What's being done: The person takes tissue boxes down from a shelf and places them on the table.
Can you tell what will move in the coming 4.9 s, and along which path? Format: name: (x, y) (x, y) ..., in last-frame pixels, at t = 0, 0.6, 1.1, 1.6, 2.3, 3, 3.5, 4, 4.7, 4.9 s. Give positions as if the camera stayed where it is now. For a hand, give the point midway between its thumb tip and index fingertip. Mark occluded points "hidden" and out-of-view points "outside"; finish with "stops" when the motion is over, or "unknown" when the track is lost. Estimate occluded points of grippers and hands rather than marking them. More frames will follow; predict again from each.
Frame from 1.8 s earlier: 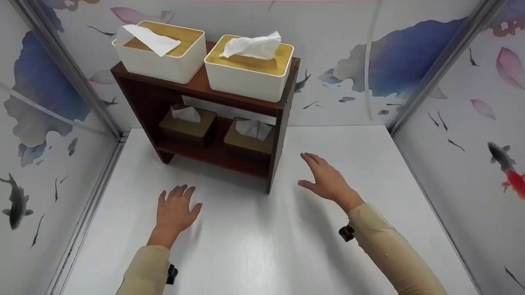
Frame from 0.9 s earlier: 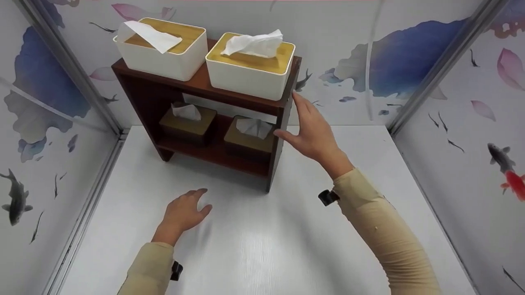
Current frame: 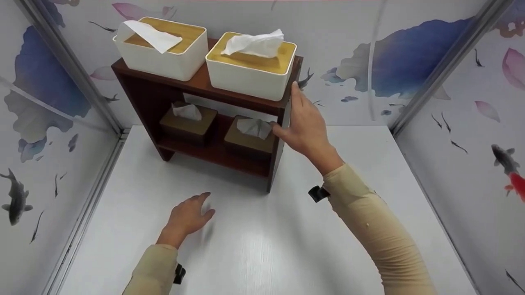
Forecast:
dark red wooden shelf: (213, 113) (213, 113) (218, 114) (225, 113) (233, 113) (237, 113) (242, 113) (251, 114) (258, 115) (258, 113)
left hand: (217, 202) (218, 197) (217, 192) (206, 172) (152, 113) (156, 104) (161, 103) (172, 103) (180, 102) (179, 101)
right hand: (286, 106) (288, 105) (298, 100) (311, 97) (318, 94) (323, 93) (328, 95) (337, 96) (345, 97) (345, 97)

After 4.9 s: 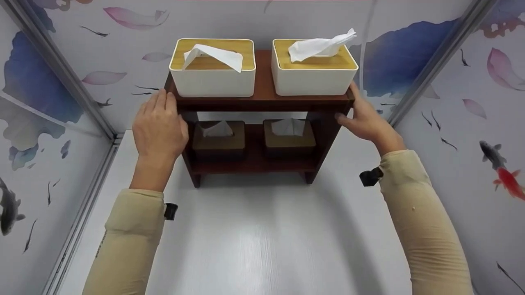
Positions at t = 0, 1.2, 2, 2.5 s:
right hand: (341, 98) (333, 60) (312, 63) (306, 70)

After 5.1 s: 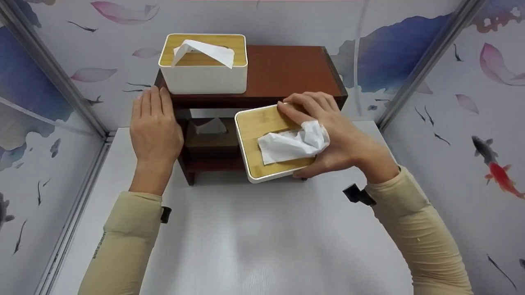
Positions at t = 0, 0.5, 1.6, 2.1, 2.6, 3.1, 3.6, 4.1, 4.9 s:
white tissue box with bamboo lid: (281, 141) (280, 159) (312, 196) (325, 199) (330, 198) stops
right hand: (289, 143) (288, 161) (315, 196) (327, 199) (332, 199) (337, 199) (338, 199) (339, 199) (326, 187)

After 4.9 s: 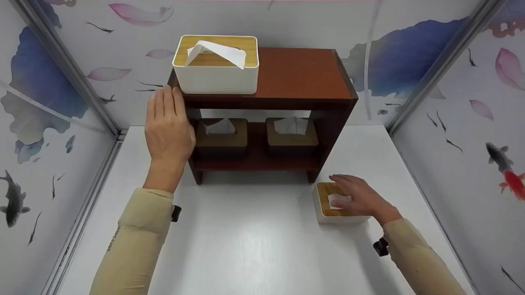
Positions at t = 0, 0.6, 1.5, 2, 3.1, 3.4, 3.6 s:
white tissue box with bamboo lid: (216, 64) (216, 64) (216, 64) (216, 64) (215, 65) (227, 67) (230, 68)
right hand: (333, 190) (301, 185) (268, 144) (263, 87) (228, 65) (239, 71) (244, 73)

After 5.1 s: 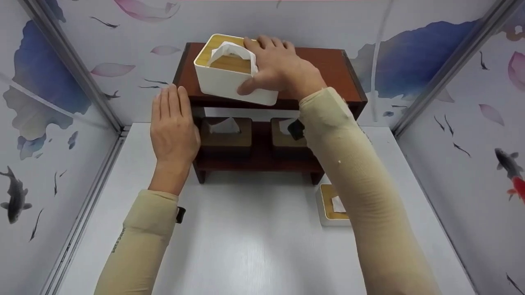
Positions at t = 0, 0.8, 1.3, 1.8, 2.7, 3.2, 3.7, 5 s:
white tissue box with bamboo lid: (238, 70) (242, 75) (251, 78) (257, 93) (264, 126) (267, 145) (272, 159) (282, 195)
right hand: (247, 66) (250, 74) (257, 78) (263, 94) (272, 131) (276, 148) (281, 162) (287, 196)

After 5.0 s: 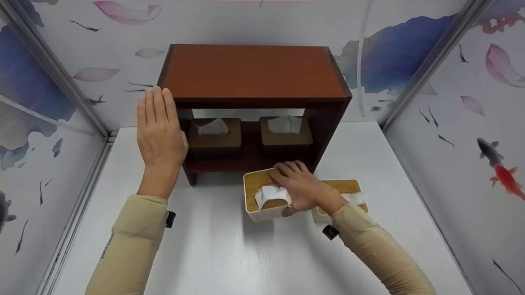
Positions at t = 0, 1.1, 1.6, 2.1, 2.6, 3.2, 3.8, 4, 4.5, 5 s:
white tissue box with bamboo lid: (273, 193) (278, 202) stops
right hand: (279, 194) (282, 203) (284, 204) (284, 205) (285, 205) (281, 202) (273, 190) (268, 186) (266, 168) (269, 150)

